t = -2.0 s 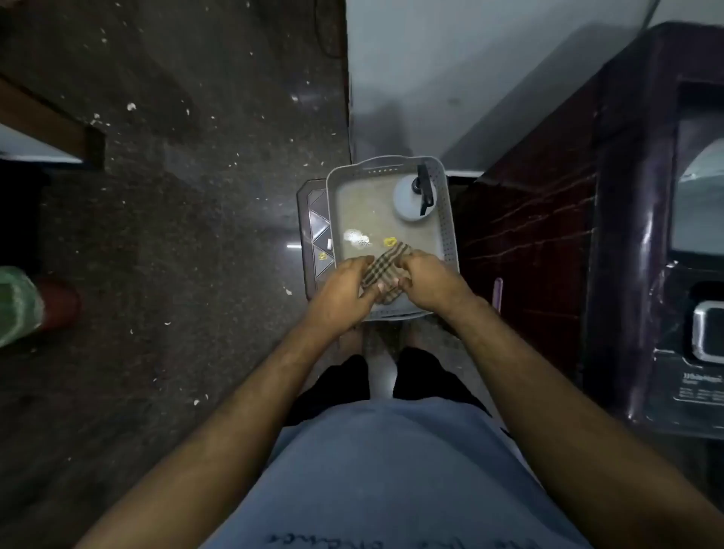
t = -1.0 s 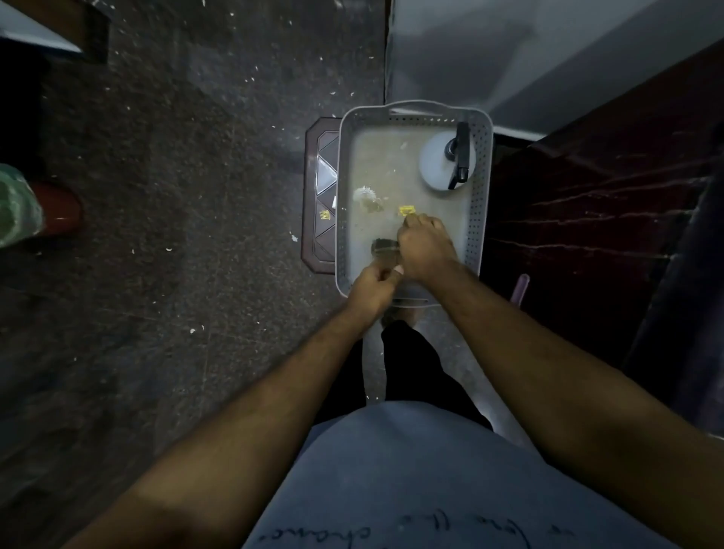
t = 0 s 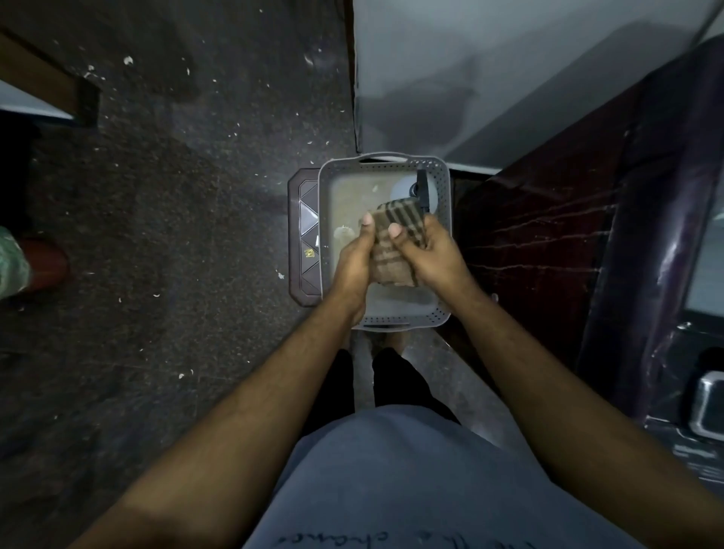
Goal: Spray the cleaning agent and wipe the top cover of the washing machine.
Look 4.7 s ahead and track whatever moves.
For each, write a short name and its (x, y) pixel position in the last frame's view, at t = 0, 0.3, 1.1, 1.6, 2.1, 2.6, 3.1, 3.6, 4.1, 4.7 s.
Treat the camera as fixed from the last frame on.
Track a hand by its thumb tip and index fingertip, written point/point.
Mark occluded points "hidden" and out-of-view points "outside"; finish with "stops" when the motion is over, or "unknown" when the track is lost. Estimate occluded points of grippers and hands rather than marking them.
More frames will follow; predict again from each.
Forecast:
brown checked cloth: (395, 242) (449, 237) (504, 217) (586, 302) outside hidden hidden outside outside outside
white spray bottle with black trigger: (416, 192) (416, 192) (441, 197) (532, 205) outside hidden hidden outside outside outside
left hand: (371, 218)/(397, 230) (388, 192)/(393, 203) (445, 190)/(454, 175) (657, 214)/(683, 179) unknown
right hand: (389, 225)/(396, 225) (450, 218)/(455, 215) (513, 193)/(527, 192) (552, 249)/(607, 190) unknown

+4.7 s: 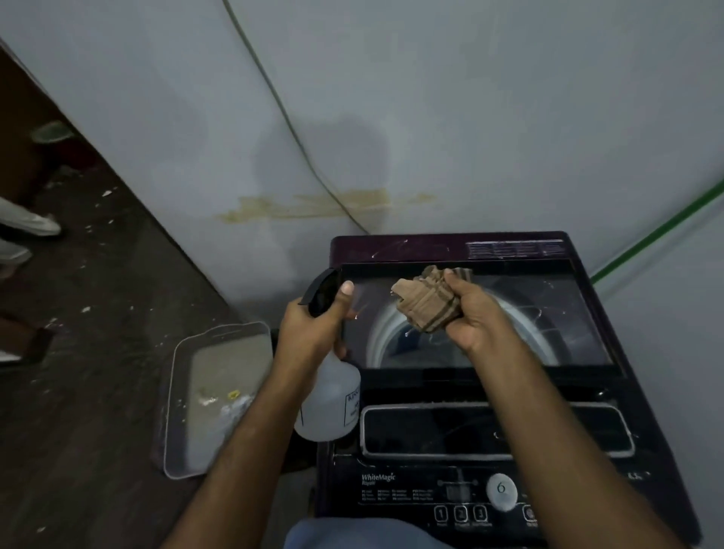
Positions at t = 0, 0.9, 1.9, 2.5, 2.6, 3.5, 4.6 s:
brown checked cloth: (428, 300) (446, 292) (410, 235) (383, 226) (357, 242) (326, 245) (394, 274)
white spray bottle with black trigger: (328, 374) (343, 363) (326, 333) (320, 334) (318, 336) (299, 344) (348, 331)
left hand: (350, 282)/(349, 302) (366, 282)/(359, 301) (349, 261)/(349, 281) (340, 273)/(335, 290) (336, 274)/(333, 290) (311, 282)/(310, 293) (377, 264)/(373, 269)
right hand: (440, 277)/(431, 277) (465, 267)/(444, 270) (406, 224)/(409, 208) (375, 231)/(381, 221) (342, 244)/(350, 232) (329, 255)/(324, 242) (385, 250)/(380, 236)

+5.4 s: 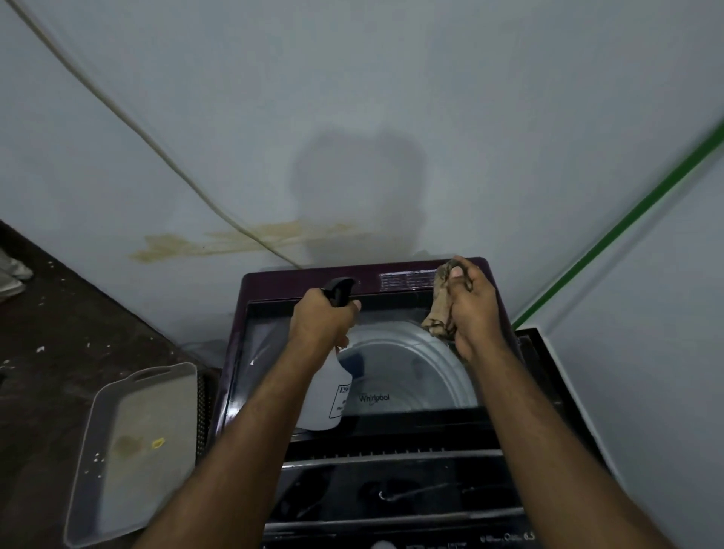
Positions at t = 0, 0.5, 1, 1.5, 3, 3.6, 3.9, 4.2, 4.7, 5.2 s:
brown checked cloth: (443, 301) (448, 300) (374, 260) (347, 263) (406, 259) (521, 291) (500, 288) (454, 263) (425, 253) (423, 254)
white spray bottle with black trigger: (327, 371) (344, 377) (328, 383) (327, 372) (411, 362) (435, 357) (430, 355) (410, 363) (376, 367) (348, 364)
left hand: (355, 300)/(344, 304) (372, 296)/(360, 300) (344, 299)/(342, 304) (340, 290)/(340, 290) (445, 285)/(438, 290) (465, 288)/(455, 296) (459, 280)/(445, 287) (437, 289)/(429, 297) (398, 283)/(392, 289) (370, 282)/(364, 284)
right hand: (453, 270)/(452, 258) (456, 263)/(457, 254) (376, 266)/(373, 259) (347, 277)/(340, 266) (412, 269)/(404, 268) (529, 252)/(525, 241) (503, 254)/(499, 244) (457, 268)/(453, 253) (428, 265)/(420, 254) (429, 260)/(425, 255)

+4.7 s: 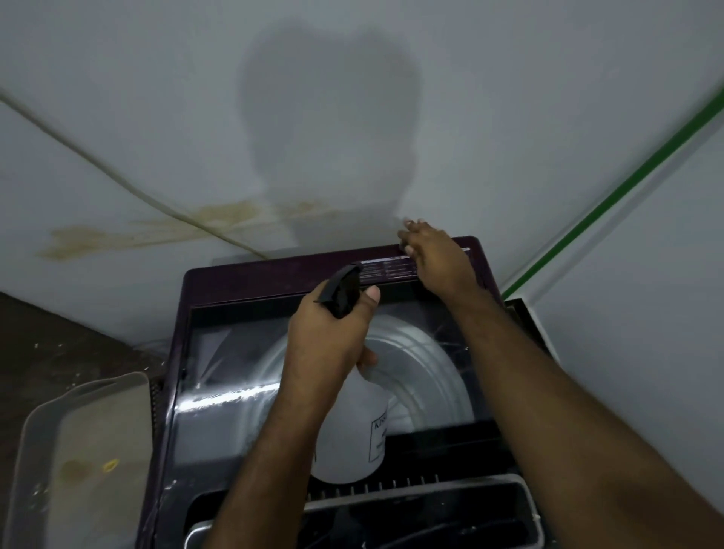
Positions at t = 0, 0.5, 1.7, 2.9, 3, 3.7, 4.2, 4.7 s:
brown checked cloth: (406, 235) (405, 237) (201, 275) (347, 247) (303, 254) (170, 295) (234, 302) (253, 293)
white spray bottle with black trigger: (350, 398) (313, 395) (137, 429) (248, 424) (212, 435) (67, 490) (89, 532) outside
left hand: (373, 286)/(366, 292) (337, 284)/(331, 287) (165, 310)/(158, 301) (275, 299)/(257, 286) (239, 309)/(220, 296) (96, 358)/(99, 371) (119, 388)/(104, 407) (151, 439)/(143, 447)
right hand: (411, 249)/(400, 236) (412, 244)/(407, 237) (203, 305)/(195, 284) (358, 269)/(349, 248) (311, 272)/(301, 252) (166, 281)/(152, 272) (242, 276)/(220, 274) (266, 268)/(247, 264)

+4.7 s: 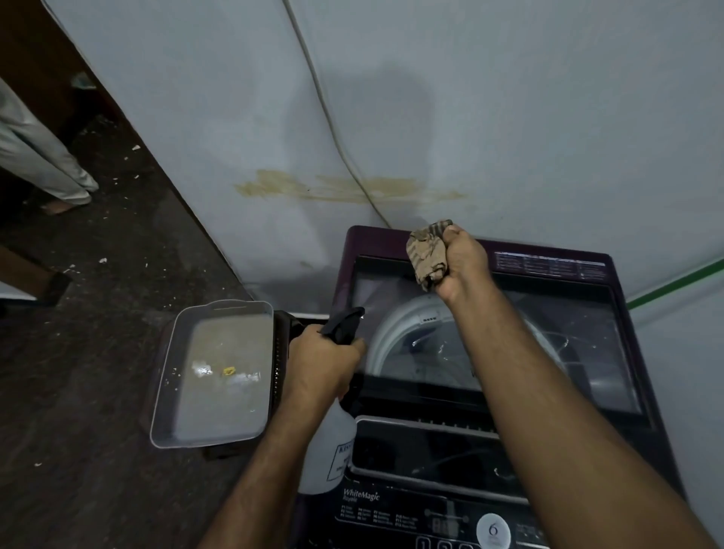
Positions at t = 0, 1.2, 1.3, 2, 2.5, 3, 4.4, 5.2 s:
brown checked cloth: (429, 254) (344, 282) (346, 280) (362, 272) (384, 264) (386, 275) (382, 278) (511, 307)
white spray bottle with black trigger: (330, 421) (308, 422) (310, 417) (318, 409) (331, 403) (353, 415) (335, 402) (408, 424)
left hand: (360, 338)/(350, 342) (334, 337)/(325, 341) (337, 330)/(325, 335) (347, 329)/(334, 328) (359, 324)/(350, 327) (384, 332)/(376, 337) (378, 310)/(357, 307) (453, 339)/(426, 347)
right hand: (443, 236)/(435, 229) (337, 296)/(337, 280) (346, 317)/(337, 297) (368, 277)/(359, 257) (375, 280)/(369, 262) (387, 281)/(393, 252) (387, 285)/(384, 263) (514, 280)/(512, 262)

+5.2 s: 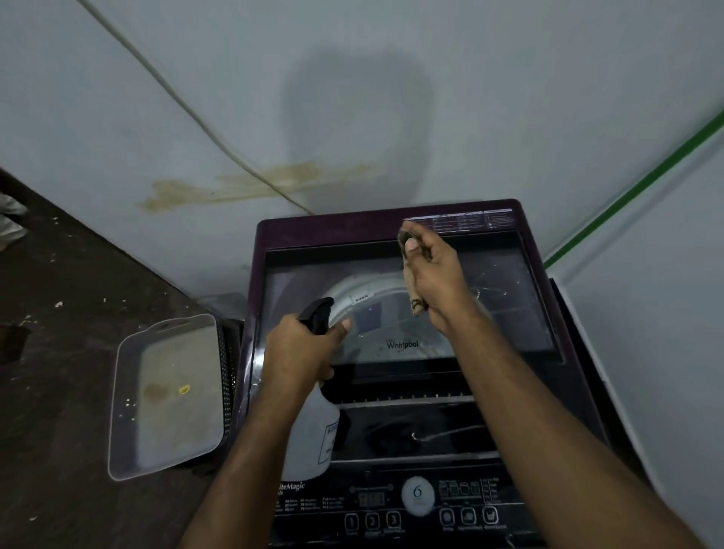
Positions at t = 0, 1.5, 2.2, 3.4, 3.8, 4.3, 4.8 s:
brown checked cloth: (411, 272) (528, 299) (505, 274) (477, 238) (486, 233) (393, 240) (327, 253)
white spray bottle with black trigger: (312, 410) (438, 389) (415, 381) (428, 345) (440, 333) (373, 331) (256, 354)
left hand: (347, 316)/(328, 330) (487, 330)/(470, 315) (457, 320)/(451, 306) (477, 274)/(461, 283) (481, 259)/(464, 261) (412, 261)/(399, 265) (290, 277)/(282, 291)
right hand: (405, 245)/(404, 227) (533, 265)/(530, 244) (510, 279)/(509, 258) (483, 244)/(486, 220) (489, 240)/(498, 216) (392, 257)/(386, 243) (334, 256)/(331, 238)

